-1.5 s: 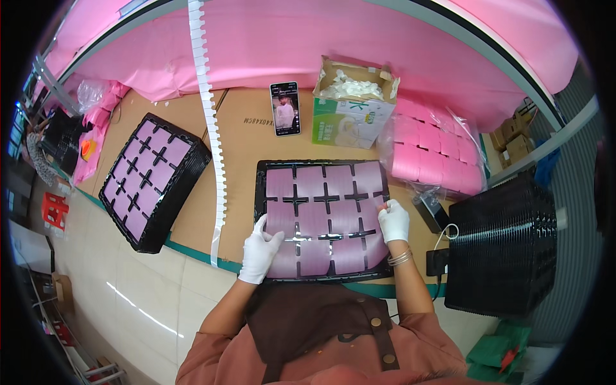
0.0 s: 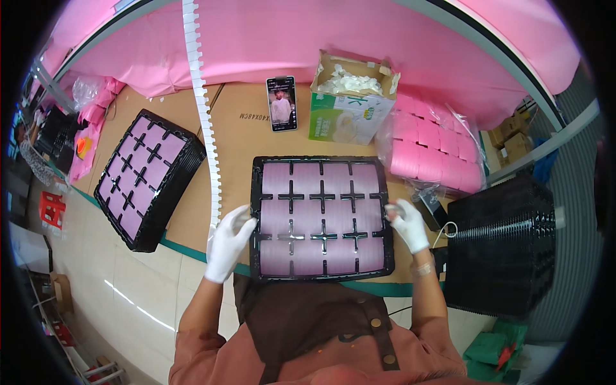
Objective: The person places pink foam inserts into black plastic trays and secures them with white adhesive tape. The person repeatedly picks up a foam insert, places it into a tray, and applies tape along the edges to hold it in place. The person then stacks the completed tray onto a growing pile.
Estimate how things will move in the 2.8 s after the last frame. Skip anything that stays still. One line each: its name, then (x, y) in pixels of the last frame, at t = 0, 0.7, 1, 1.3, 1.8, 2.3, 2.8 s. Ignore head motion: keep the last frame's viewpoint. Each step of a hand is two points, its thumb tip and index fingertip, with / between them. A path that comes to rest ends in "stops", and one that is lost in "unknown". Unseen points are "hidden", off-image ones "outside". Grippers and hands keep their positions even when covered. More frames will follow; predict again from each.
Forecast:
black plastic tray: (322, 218) (322, 218) (322, 218) (322, 218) (322, 218) (317, 221) (172, 183)
pink foam insert: (322, 217) (323, 216) (322, 214) (322, 216) (323, 220) (317, 220) (171, 184)
left hand: (253, 223)/(248, 208) (282, 190)/(281, 190) (281, 226)/(274, 224) (291, 268)/(281, 266) (313, 281)/(310, 277) (265, 254)/(258, 249) (140, 267)/(125, 249)
right hand: (389, 214)/(390, 202) (371, 187)/(368, 186) (370, 205)/(371, 208) (365, 244)/(370, 253) (349, 256)/(351, 259) (395, 232)/(399, 227) (398, 233)/(396, 230)

